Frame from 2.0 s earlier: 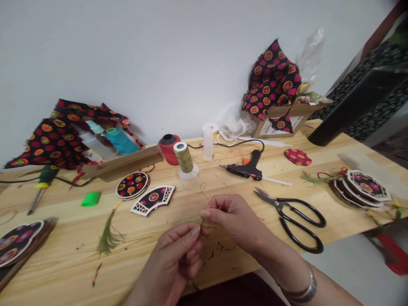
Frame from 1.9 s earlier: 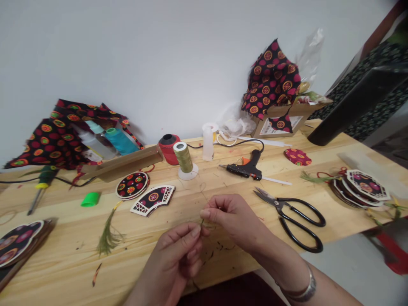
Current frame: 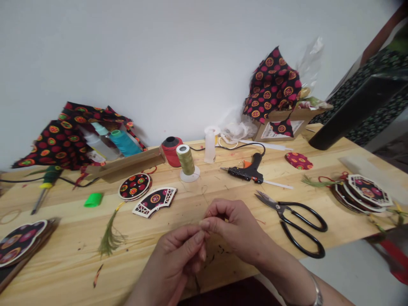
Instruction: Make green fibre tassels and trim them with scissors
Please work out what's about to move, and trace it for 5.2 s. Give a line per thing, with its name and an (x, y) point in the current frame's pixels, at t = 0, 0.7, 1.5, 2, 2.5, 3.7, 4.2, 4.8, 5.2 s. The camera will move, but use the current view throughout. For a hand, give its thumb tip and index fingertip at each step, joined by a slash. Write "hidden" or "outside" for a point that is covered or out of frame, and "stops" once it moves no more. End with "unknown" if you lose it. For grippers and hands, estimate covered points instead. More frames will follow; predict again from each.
green fibre bundle: (202, 231) (179, 214) (176, 219) (172, 231) (182, 234) (184, 233) (181, 242) (176, 248) (177, 251)
black scissors: (291, 218) (291, 218) (291, 218) (291, 218) (291, 218) (285, 215) (281, 216) (225, 248) (216, 247)
right hand: (203, 222)/(208, 229) (185, 217)/(170, 206) (195, 212)/(194, 218) (197, 211)/(197, 217) (198, 223)/(194, 235) (284, 215)/(279, 203) (289, 223)/(281, 211) (228, 282)/(232, 264) (214, 271)/(229, 269)

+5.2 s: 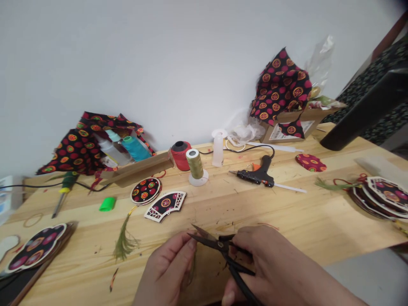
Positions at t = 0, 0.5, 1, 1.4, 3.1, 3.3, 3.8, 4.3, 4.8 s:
green fibre bundle: (191, 257) (193, 258) (195, 259) (195, 260) hidden (178, 237) (187, 235) (189, 230) (211, 233)
black scissors: (231, 254) (237, 254) (235, 255) (236, 256) (286, 226) (284, 220) stops
right hand: (230, 279)/(245, 277) (242, 280)/(248, 282) (242, 278)/(247, 285) (240, 277)/(246, 286) (294, 230)/(290, 230) (295, 225)/(292, 226) (222, 226)/(222, 235) (228, 227)/(226, 237) (220, 228)/(220, 239)

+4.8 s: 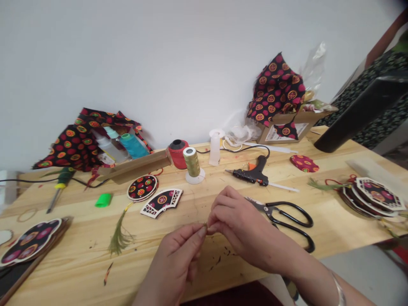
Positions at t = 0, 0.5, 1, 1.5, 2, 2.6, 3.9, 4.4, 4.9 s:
green fibre bundle: (205, 228) (207, 229) (206, 232) (206, 231) (204, 229) (186, 242) (170, 233) (158, 209) (169, 203)
left hand: (209, 226)/(214, 232) (211, 227)/(214, 237) (212, 231)/(212, 249) (208, 230)/(212, 238) (206, 227)/(210, 233) (189, 225)/(193, 225) (160, 225)/(166, 211) (156, 200)/(151, 179) (148, 183)/(149, 166)
right hand: (214, 223)/(213, 234) (216, 219)/(215, 231) (205, 235)/(201, 228) (205, 225)/(209, 234) (206, 219)/(209, 232) (208, 199)/(196, 201) (213, 191)/(207, 188) (155, 213)/(130, 208) (146, 202)/(137, 207)

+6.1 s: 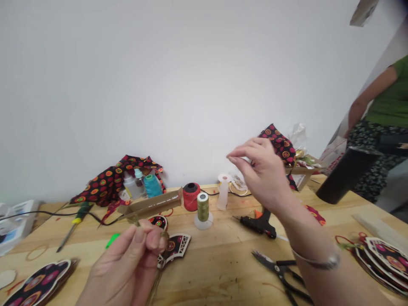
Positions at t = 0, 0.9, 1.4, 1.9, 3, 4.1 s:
green fibre bundle: (156, 238) (229, 280) (229, 269) (229, 276) (217, 297) (219, 294)
left hand: (151, 228)/(145, 238) (231, 265)/(233, 298) (227, 274)/(235, 281) (227, 287)/(231, 303) (221, 286)/(221, 284) (224, 285)/(223, 291)
right hand: (232, 159)/(226, 163) (224, 271)/(225, 271) (230, 250)/(237, 262) (228, 253)/(233, 265) outside (259, 297)/outside

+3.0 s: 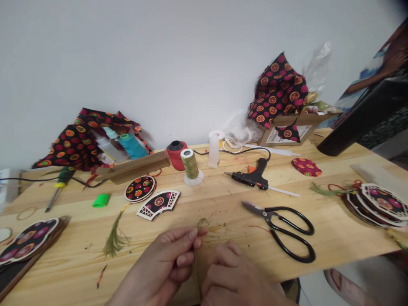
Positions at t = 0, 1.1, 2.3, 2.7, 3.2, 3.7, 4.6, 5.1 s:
green fibre bundle: (198, 242) (199, 241) (208, 260) (208, 259) (203, 242) (202, 244) (203, 243) (189, 248)
left hand: (202, 234)/(203, 232) (204, 234)/(205, 237) (219, 249)/(216, 263) (214, 250)/(214, 258) (206, 237)/(204, 252) (209, 240)/(199, 268) (203, 266)/(205, 280) (149, 233)/(158, 219)
right hand: outside (241, 239)/(252, 256) (209, 245)/(208, 250) (206, 240)/(206, 249) (209, 239)/(206, 255) (200, 242)/(201, 244) (213, 211)/(221, 221) (204, 221)/(211, 230)

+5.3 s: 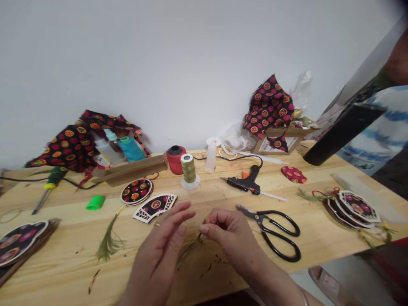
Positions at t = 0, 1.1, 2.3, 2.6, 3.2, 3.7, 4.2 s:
green fibre bundle: (193, 243) (199, 235) (179, 252) (179, 252) (186, 244) (184, 251) (175, 250)
black scissors: (268, 226) (268, 226) (234, 252) (228, 252) (217, 252) (219, 251) (262, 233)
left hand: (183, 228)/(194, 215) (198, 235)/(198, 254) (189, 226)/(190, 229) (187, 227)/(188, 230) (193, 234)/(195, 240) (192, 232)/(195, 237) (177, 224)/(179, 224)
right hand: (201, 227)/(208, 235) (204, 227)/(200, 231) (243, 286)/(232, 261) unknown

